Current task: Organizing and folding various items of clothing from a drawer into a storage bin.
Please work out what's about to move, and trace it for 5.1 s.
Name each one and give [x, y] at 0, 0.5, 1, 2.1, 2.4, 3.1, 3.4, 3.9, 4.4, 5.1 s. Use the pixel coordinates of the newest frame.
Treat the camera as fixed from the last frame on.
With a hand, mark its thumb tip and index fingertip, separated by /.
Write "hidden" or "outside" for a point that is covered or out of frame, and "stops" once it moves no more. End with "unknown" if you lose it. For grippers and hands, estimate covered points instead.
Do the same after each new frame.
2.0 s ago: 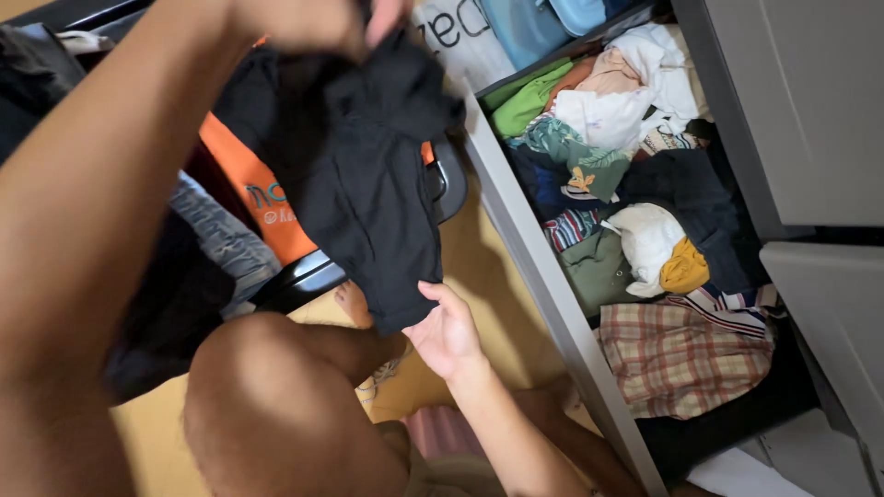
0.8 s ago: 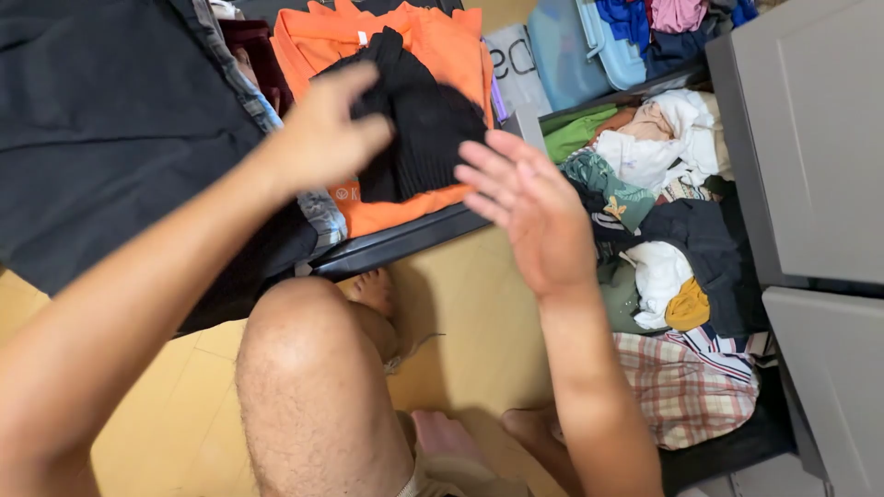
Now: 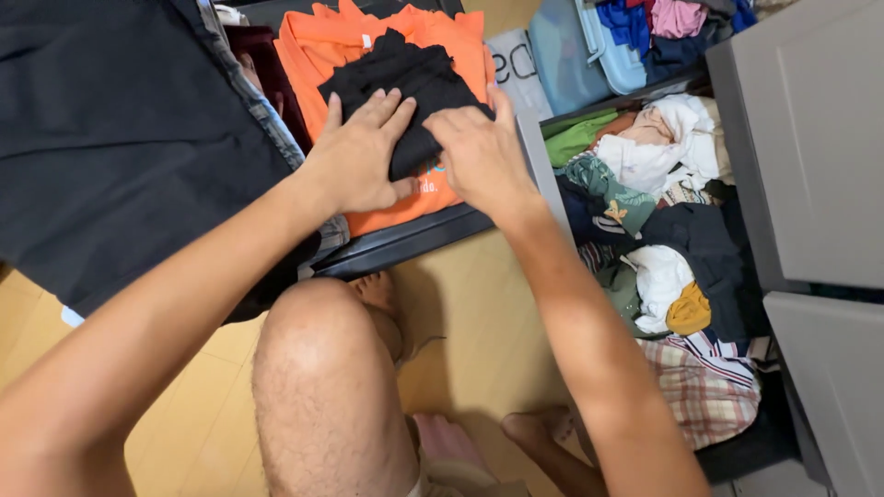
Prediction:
black ribbed top: [407, 99] [438, 139] [419, 90] [416, 157] stops
dark gray denim shorts: [702, 255] [702, 255] [702, 255] [702, 255] [702, 255] [713, 280] [743, 356] [738, 436] [723, 452] [727, 443]
left hand: [403, 189]/[407, 102] [396, 107]/[397, 78] [418, 204]/[399, 68] [609, 223]/[647, 188] [646, 319]/[688, 291] [658, 265]/[673, 261] [619, 364]/[635, 355] [602, 406]/[606, 395] [635, 393]/[622, 389] [725, 167]/[742, 188]
right hand: [450, 152]/[430, 123] [455, 48]/[470, 6] [397, 120]/[414, 54] [617, 369]/[607, 373] [607, 372]/[598, 377] [613, 377]/[604, 384] [616, 364]/[612, 346] [693, 438]/[685, 412] [647, 421]/[726, 409] [734, 477]/[757, 435]

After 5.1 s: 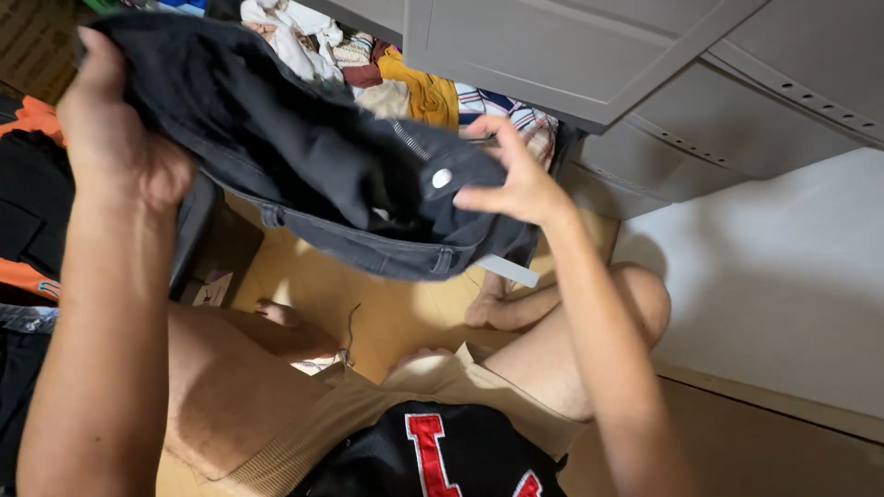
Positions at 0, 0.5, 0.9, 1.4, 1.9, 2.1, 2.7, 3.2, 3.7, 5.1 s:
dark gray denim shorts: [311, 159] [379, 205] [419, 209] [411, 237] [410, 232] [419, 235] [421, 246] [389, 213] [398, 220] outside
left hand: [97, 24]/[156, 19] [200, 152]/[207, 131] [343, 202]/[303, 191] [386, 188]/[382, 190] [423, 212]/[418, 215] [427, 234]/[420, 209] [392, 205]/[403, 171] [287, 182]/[299, 163] [247, 210]/[252, 203] outside
right hand: [482, 166]/[481, 126] [513, 168]/[490, 143] [482, 131]/[477, 122] [456, 173]/[451, 160] [446, 222]/[437, 216] [449, 214]/[442, 193] [425, 193]/[418, 163] [490, 164]/[455, 135] [526, 218]/[476, 203] unknown

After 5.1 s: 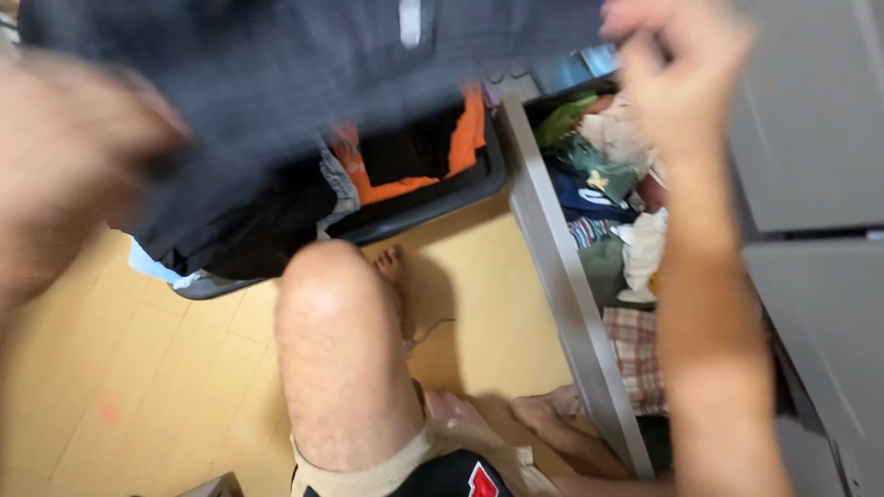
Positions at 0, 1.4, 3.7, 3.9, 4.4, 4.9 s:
dark gray denim shorts: [345, 69] [403, 112] [144, 158] [147, 151] [156, 120] hidden
left hand: [187, 184]/[205, 151] [428, 24]/[430, 14] [84, 61]/outside [158, 112]/[55, 28] [182, 119]/[69, 17] [417, 131]/[409, 79]

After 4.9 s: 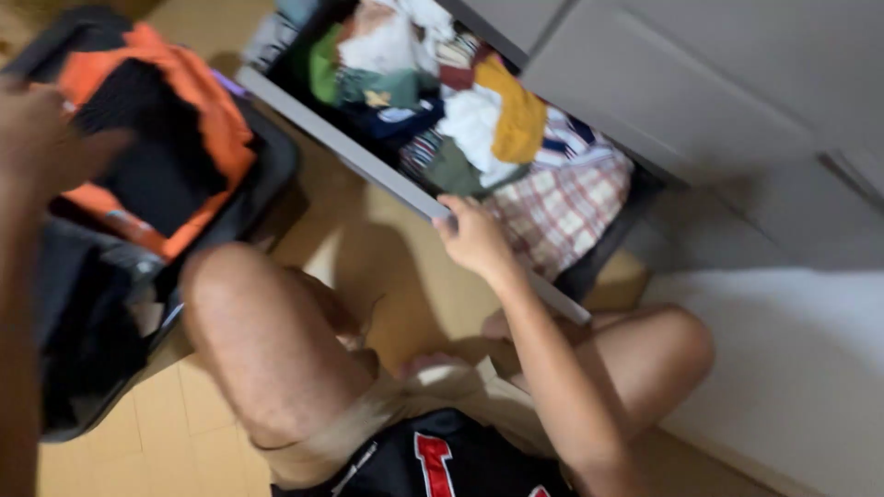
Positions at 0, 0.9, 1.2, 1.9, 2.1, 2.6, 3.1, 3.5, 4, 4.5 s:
mustard yellow T-shirt: [514, 113] [514, 113] [516, 135] [533, 123] [541, 159] [545, 223] [514, 238] [517, 242] [535, 221] [476, 195]
left hand: [184, 131]/[140, 87] [469, 167]/[491, 128] [489, 164]/[520, 134] [497, 130]/[501, 125] [498, 217]/[513, 206] [461, 217]/[510, 235] [476, 226]/[489, 199] [492, 263]/[512, 213] [504, 190]/[574, 117] [479, 109]/[472, 105]
right hand: [434, 220]/[442, 191] [480, 273]/[474, 226] [481, 274]/[468, 227] [482, 245]/[485, 211] [551, 212]/[515, 201] [582, 253]/[565, 222] [550, 241]/[565, 218] [526, 252]/[551, 201] [600, 216]/[612, 200] [513, 250]/[521, 170]

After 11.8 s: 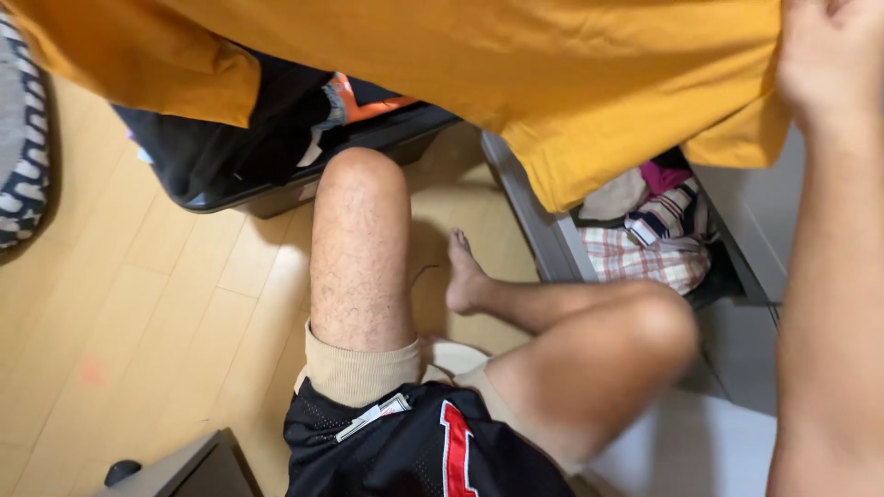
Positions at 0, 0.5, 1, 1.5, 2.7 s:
mustard yellow T-shirt: [511, 69] [322, 57] [244, 138] [197, 3] [251, 80]
right hand: [803, 4]/[787, 36] outside outside [326, 68]/[309, 22] [480, 129]/[465, 117]

